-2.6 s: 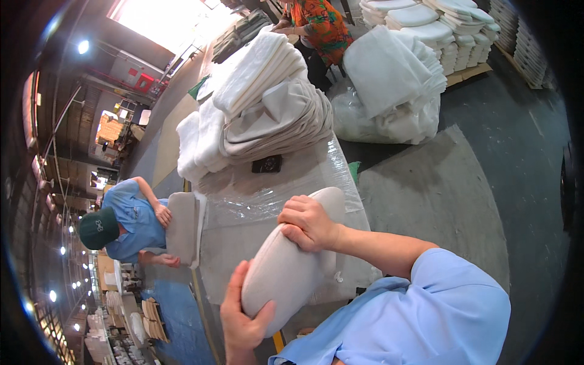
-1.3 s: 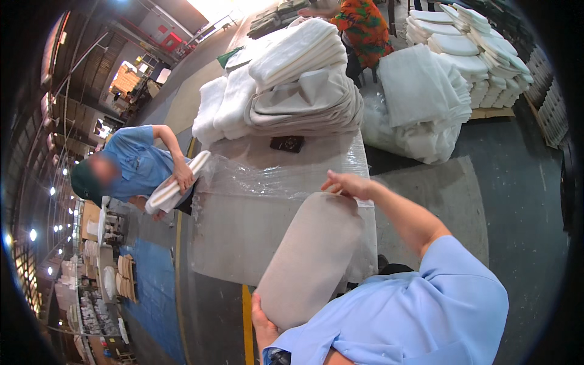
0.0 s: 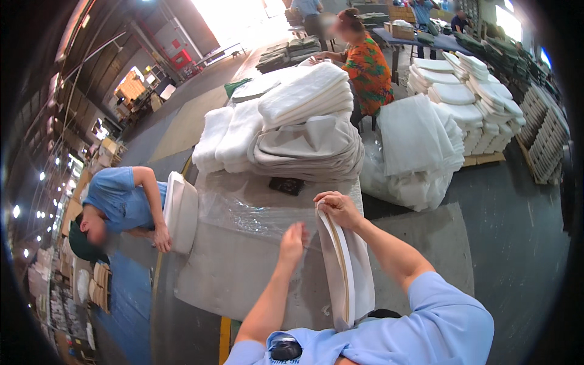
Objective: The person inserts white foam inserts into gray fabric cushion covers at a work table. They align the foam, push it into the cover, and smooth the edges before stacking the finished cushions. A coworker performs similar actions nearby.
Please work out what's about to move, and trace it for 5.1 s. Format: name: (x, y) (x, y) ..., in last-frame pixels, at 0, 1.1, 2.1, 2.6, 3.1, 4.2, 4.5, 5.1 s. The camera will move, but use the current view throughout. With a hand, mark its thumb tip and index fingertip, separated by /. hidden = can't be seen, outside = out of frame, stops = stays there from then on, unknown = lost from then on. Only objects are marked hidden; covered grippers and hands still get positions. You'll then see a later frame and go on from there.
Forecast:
gray fabric-covered cushion: (343, 266) (366, 268) (346, 315) (349, 312) (349, 315) (338, 317) stops
left hand: (297, 225)/(306, 228) (327, 281)/(334, 285) (311, 357)/(309, 337) (329, 300)/(320, 291) (322, 297)/(315, 303) (309, 299)/(303, 304) stops
right hand: (315, 207)/(313, 205) (405, 219)/(403, 216) (388, 271)/(382, 272) (357, 272)/(359, 266) (350, 265)/(351, 269) (339, 279)/(342, 267) (320, 297)/(328, 295) (323, 292)/(326, 289)

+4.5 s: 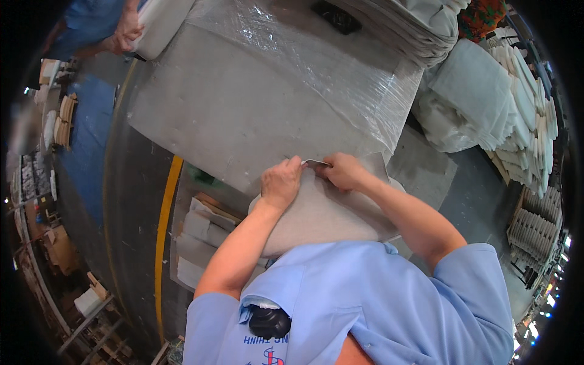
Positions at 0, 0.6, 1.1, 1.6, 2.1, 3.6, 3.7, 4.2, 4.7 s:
gray fabric-covered cushion: (321, 212) (323, 208) (329, 209) (329, 207) (331, 208) (323, 196) (324, 196) (337, 179) (349, 191)
left hand: (305, 165)/(295, 168) (305, 162)/(294, 165) (297, 169)/(285, 177) (303, 200)/(303, 184) (292, 193)/(290, 177) (284, 170)/(293, 178) (301, 170)/(305, 176) (308, 166)/(297, 163) (321, 166)/(310, 165)
right hand: (317, 172)/(326, 173) (322, 166)/(325, 164) (344, 164)/(355, 166) (340, 211)/(333, 190) (358, 188)/(356, 172) (343, 228)/(315, 227) (349, 226)/(319, 225) (339, 220)/(319, 215) (348, 141)/(338, 125)

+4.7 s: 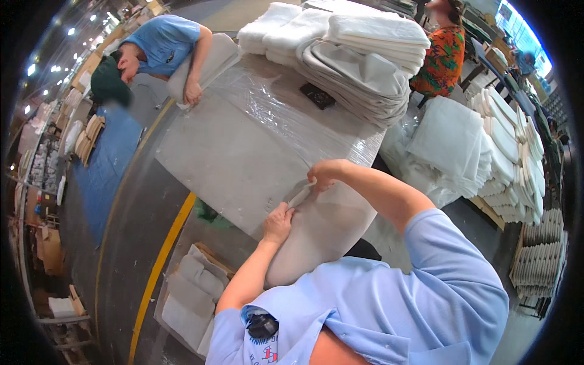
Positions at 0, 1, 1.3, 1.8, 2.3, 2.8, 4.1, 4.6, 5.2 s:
gray fabric-covered cushion: (319, 230) (315, 227) (309, 223) (321, 228) (305, 168) (287, 183) (302, 234) (304, 235) (308, 237)
left hand: (295, 206)/(288, 207) (281, 206)/(276, 205) (285, 257)/(274, 241) (268, 237)/(263, 229) (248, 213)/(234, 201) (229, 223)/(249, 217) (274, 209)/(271, 212) (276, 212)/(272, 213) (263, 256)/(264, 248)
right hand: (318, 189)/(313, 177) (310, 187)/(311, 180) (339, 217)/(340, 194) (343, 182)/(346, 173) (366, 131)/(372, 115) (332, 200)/(317, 174) (302, 194)/(306, 193) (299, 190)/(301, 184) (332, 199)/(328, 197)

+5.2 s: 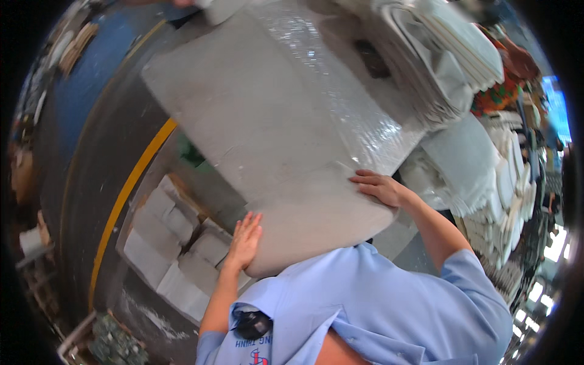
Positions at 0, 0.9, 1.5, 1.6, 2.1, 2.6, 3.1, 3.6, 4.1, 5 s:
gray fabric-covered cushion: (318, 219) (315, 211) (302, 206) (303, 204) (330, 197) (341, 191) (341, 191) (324, 203) (316, 208) (309, 213)
left hand: (259, 228)/(259, 215) (225, 234)/(230, 210) (249, 251)/(237, 211) (248, 246)/(237, 209) (275, 229)/(268, 193) (307, 210)/(305, 181) (317, 217)/(307, 191) (319, 191)/(315, 180) (300, 180)/(287, 165) (263, 211)/(238, 205)
right hand: (358, 187)/(351, 179) (377, 220)/(364, 183) (359, 210)/(352, 178) (359, 208)/(356, 172) (400, 166)/(388, 145) (404, 171)/(380, 155) (398, 180)/(373, 166) (380, 166)/(368, 163) (339, 166)/(340, 160) (347, 161)/(350, 159)

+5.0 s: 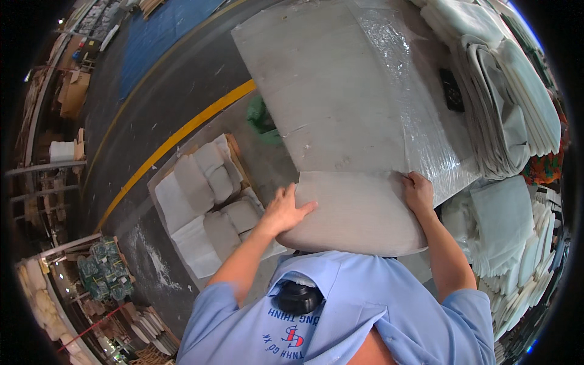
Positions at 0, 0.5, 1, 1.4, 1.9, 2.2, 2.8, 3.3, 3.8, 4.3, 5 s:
gray fabric-covered cushion: (354, 214) (352, 214) (347, 197) (391, 135) (365, 221) (357, 220) (355, 227) (363, 223) (356, 230) (355, 238) (383, 186)
left hand: (313, 196)/(291, 183) (310, 185)/(288, 192) (263, 191)/(280, 181) (372, 195)/(357, 148) (369, 257)/(381, 222) (374, 228)/(375, 209) (367, 214)/(368, 194) (351, 203)/(347, 180) (310, 215)/(277, 203) (304, 201)/(293, 212) (328, 161)/(312, 161)
right hand: (404, 178)/(407, 178) (404, 177)/(407, 177) (413, 190)/(414, 194) (395, 195)/(392, 189) (453, 197)/(446, 194) (398, 191)/(399, 182) (394, 189)/(396, 187) (396, 184)/(404, 172) (403, 217)/(420, 215) (409, 206)/(414, 212) (443, 157)/(452, 154)

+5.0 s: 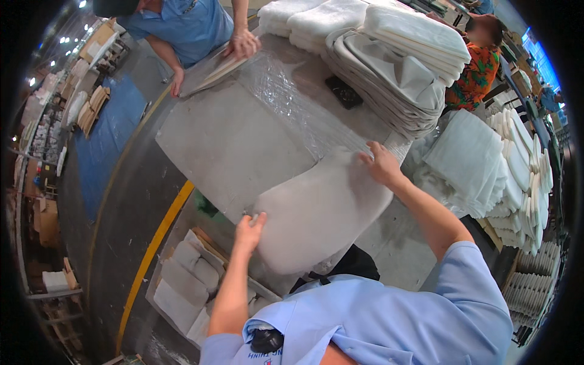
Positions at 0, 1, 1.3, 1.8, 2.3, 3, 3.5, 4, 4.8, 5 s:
gray fabric-covered cushion: (321, 210) (324, 207) (318, 207) (322, 206) (314, 214) (319, 215) (317, 215) (316, 212) (334, 207) (329, 206)
left hand: (266, 213)/(257, 220) (263, 216)/(253, 219) (322, 241)/(315, 216) (316, 205)/(305, 185) (247, 229)/(256, 224) (235, 255)/(242, 233) (232, 257)/(234, 237) (249, 235)/(243, 225) (323, 271)/(284, 256) (330, 273)/(297, 268)
right hand: (360, 155)/(370, 146) (293, 211)/(300, 187) (347, 188)/(354, 162) (344, 185)/(355, 159) (364, 149)/(366, 152) (406, 164)/(385, 168) (403, 171)/(380, 165) (397, 158)/(387, 158) (383, 120)/(364, 124) (371, 106)/(349, 117)

